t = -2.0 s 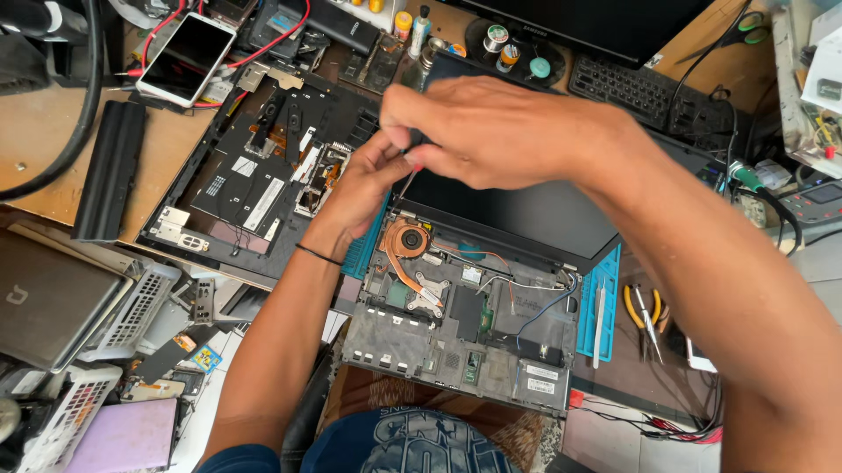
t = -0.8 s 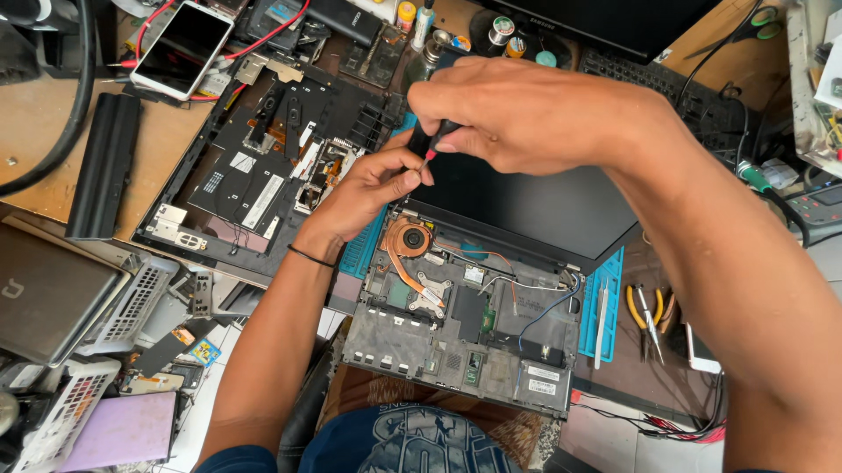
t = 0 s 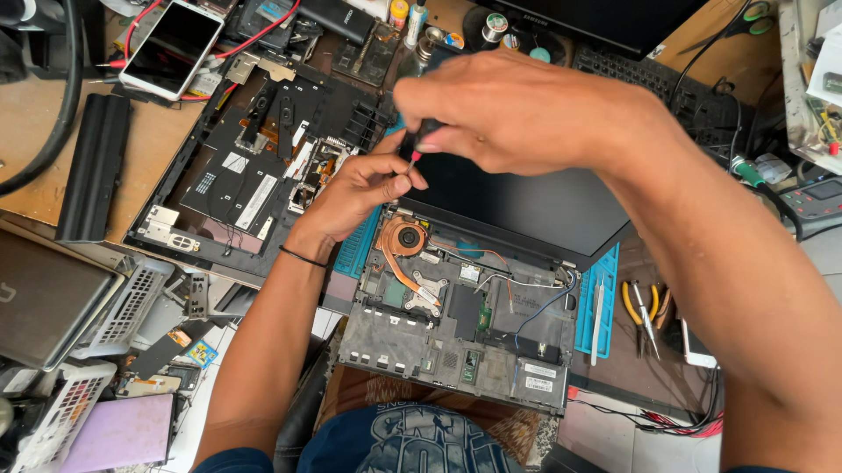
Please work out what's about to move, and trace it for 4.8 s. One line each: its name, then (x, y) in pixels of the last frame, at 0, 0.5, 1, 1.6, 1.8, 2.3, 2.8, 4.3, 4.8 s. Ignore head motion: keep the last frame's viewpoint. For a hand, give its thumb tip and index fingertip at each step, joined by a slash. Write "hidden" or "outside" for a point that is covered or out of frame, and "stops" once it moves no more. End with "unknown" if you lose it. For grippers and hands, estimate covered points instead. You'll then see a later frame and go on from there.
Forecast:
red and black screwdriver: (416, 152) (413, 148) (413, 148) (445, 176) (451, 183) (487, 191) (557, 206) (643, 339) (621, 318)
laptop screen panel: (537, 188) (537, 188) (537, 188) (537, 188) (537, 188) (537, 188) (552, 164) (573, 165) (583, 163)
left hand: (411, 182)/(420, 186) (408, 175)/(427, 178) (404, 175)/(423, 178) (401, 155)/(416, 155) (395, 167)/(408, 144) (378, 182)/(401, 169) (399, 185)/(404, 186) (399, 134)/(411, 134) (396, 131)/(408, 132)
right hand: (427, 147)/(433, 120) (489, 126)/(449, 145) (432, 150)/(407, 139) (448, 170)/(497, 151) (470, 190)/(470, 174) (547, 194)/(524, 194) (566, 215)/(553, 203) (639, 347)/(642, 345) (618, 331)/(628, 324)

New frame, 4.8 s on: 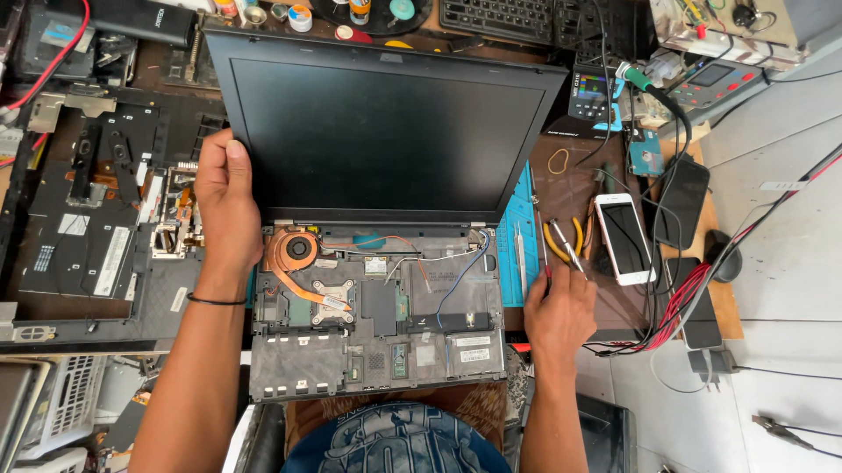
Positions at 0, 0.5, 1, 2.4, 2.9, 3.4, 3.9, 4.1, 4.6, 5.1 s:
left hand: (224, 143)/(242, 138) (233, 162)/(239, 131) (224, 162)/(241, 146) (226, 147)/(248, 145) stops
right hand: (544, 277)/(551, 268) (509, 215)/(501, 203) (513, 203)/(503, 202) (509, 200)/(537, 181) (333, 271)/(303, 270) (313, 256)/(317, 241) (319, 246)/(331, 245) (319, 242)/(306, 228) (299, 243)/(292, 234) (301, 236)/(295, 235)

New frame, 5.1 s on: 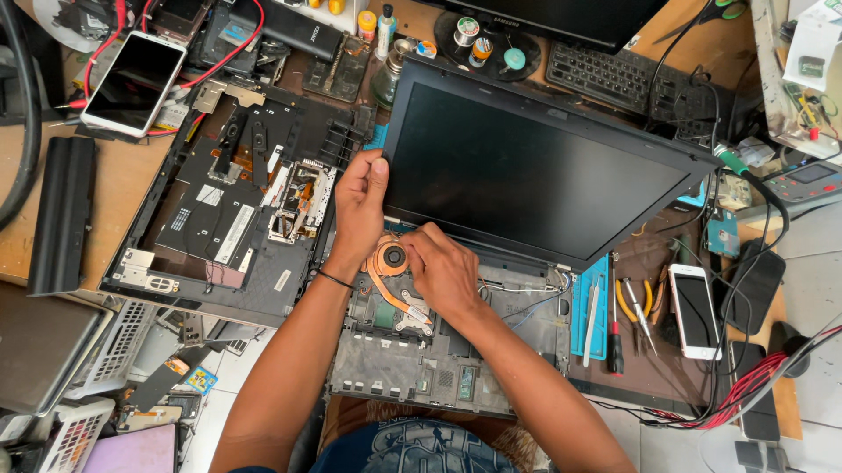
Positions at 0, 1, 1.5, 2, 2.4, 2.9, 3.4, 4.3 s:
laptop screen panel: (526, 172) (532, 171) (552, 150) (552, 105) (292, 129) (171, 188) (224, 200) (236, 196)
left hand: (371, 159)/(388, 160) (380, 158)/(396, 156) (361, 150)/(375, 148) (349, 153)/(365, 157) (159, 242)/(172, 225) (65, 308)/(98, 313) (116, 313)/(117, 306) (128, 320)/(149, 328)
right hand: (408, 247)/(402, 244) (630, 259)/(613, 275) (648, 261)/(628, 220) (563, 334)/(531, 280) (578, 350)/(560, 314) (590, 364)/(584, 338) (583, 369)/(595, 345) (560, 395)/(577, 368)

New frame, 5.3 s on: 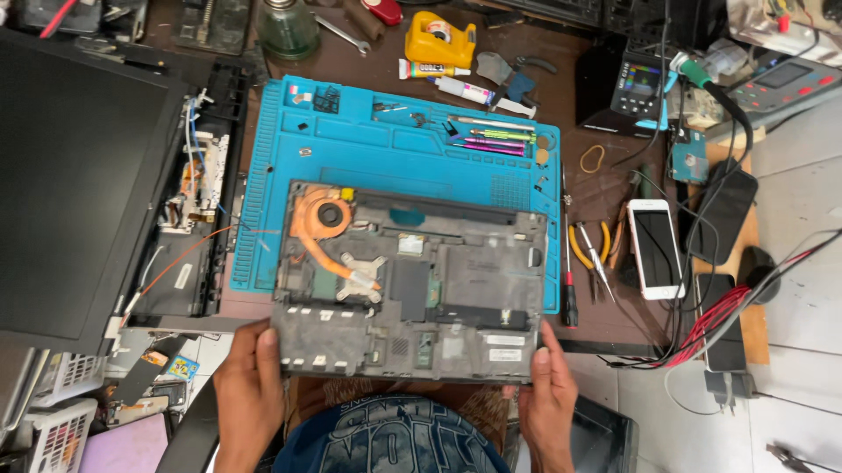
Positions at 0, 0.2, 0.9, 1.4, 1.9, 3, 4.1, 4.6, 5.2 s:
red and black screwdriver: (568, 276) (568, 276) (568, 276) (626, 272) (695, 232) (608, 163) (588, 148) (589, 147) (600, 144)
open laptop base with copper fan: (410, 282) (414, 259) (393, 265) (408, 269) stops
left hand: (268, 337)/(273, 328) (275, 302)/(281, 305) (321, 351)/(259, 278) (324, 359)/(280, 287) (393, 332)/(380, 290) (533, 217)/(548, 183) (601, 184)/(571, 167) (600, 184)/(573, 162) (593, 155)/(603, 160)
right hand: (541, 354)/(544, 324) (545, 329)/(547, 301) (571, 305)/(583, 295) (628, 292)/(649, 288) (762, 227)/(776, 239) (618, 135)/(654, 128) (604, 135)/(659, 111) (610, 131)/(653, 113) (651, 121)/(644, 88)

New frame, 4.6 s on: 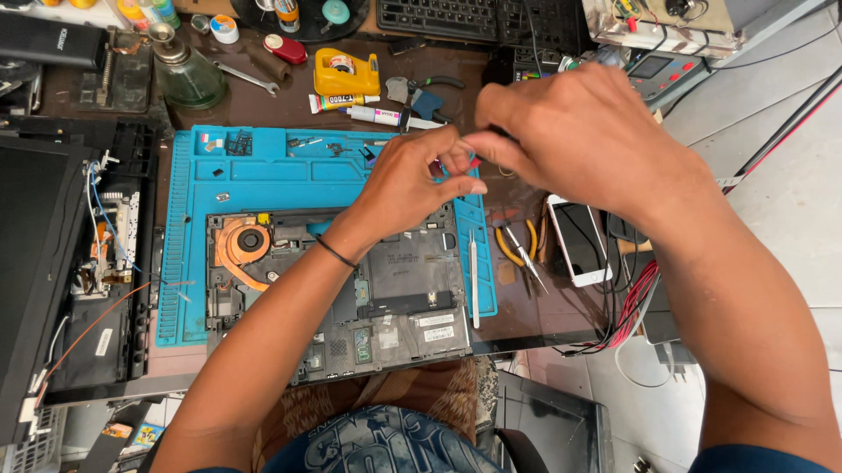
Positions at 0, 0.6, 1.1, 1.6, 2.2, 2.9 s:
red and black screwdriver: (471, 156) (473, 155) (490, 152) (503, 161) (555, 159) (561, 182)
left hand: (487, 189)/(460, 172) (470, 165)/(484, 167) (490, 189)/(461, 171) (469, 216)/(473, 175) (426, 227)/(427, 221) (426, 248)/(435, 181)
right hand: (470, 142)/(506, 121) (493, 130)/(476, 103) (471, 156)/(482, 130) (487, 154)/(513, 119) (548, 147)/(578, 117) (551, 175)/(599, 151)

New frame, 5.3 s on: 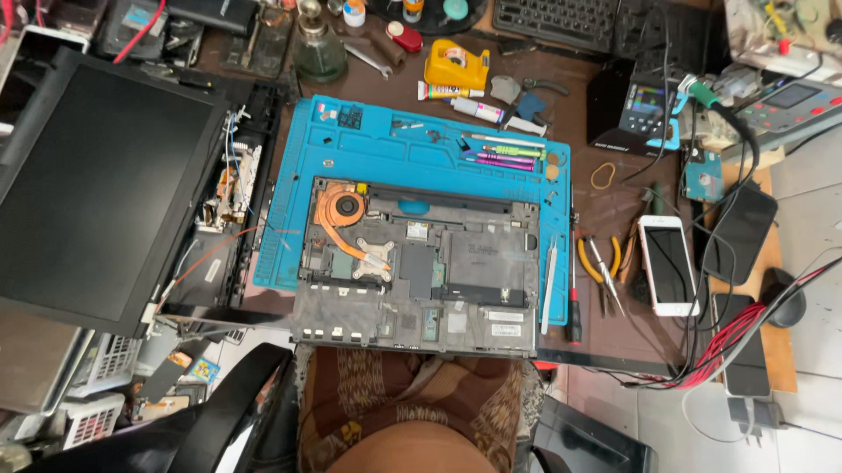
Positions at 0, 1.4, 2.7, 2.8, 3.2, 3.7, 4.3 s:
red and black screwdriver: (574, 292) (574, 292) (503, 157) (475, 152) (459, 152) (453, 165) (431, 179)
left hand: (464, 467)/(454, 468) (375, 399)/(398, 375) (449, 217)/(468, 194) (436, 207)/(449, 199) (428, 202)/(439, 199) (424, 208)/(433, 208) (420, 198)/(436, 199)

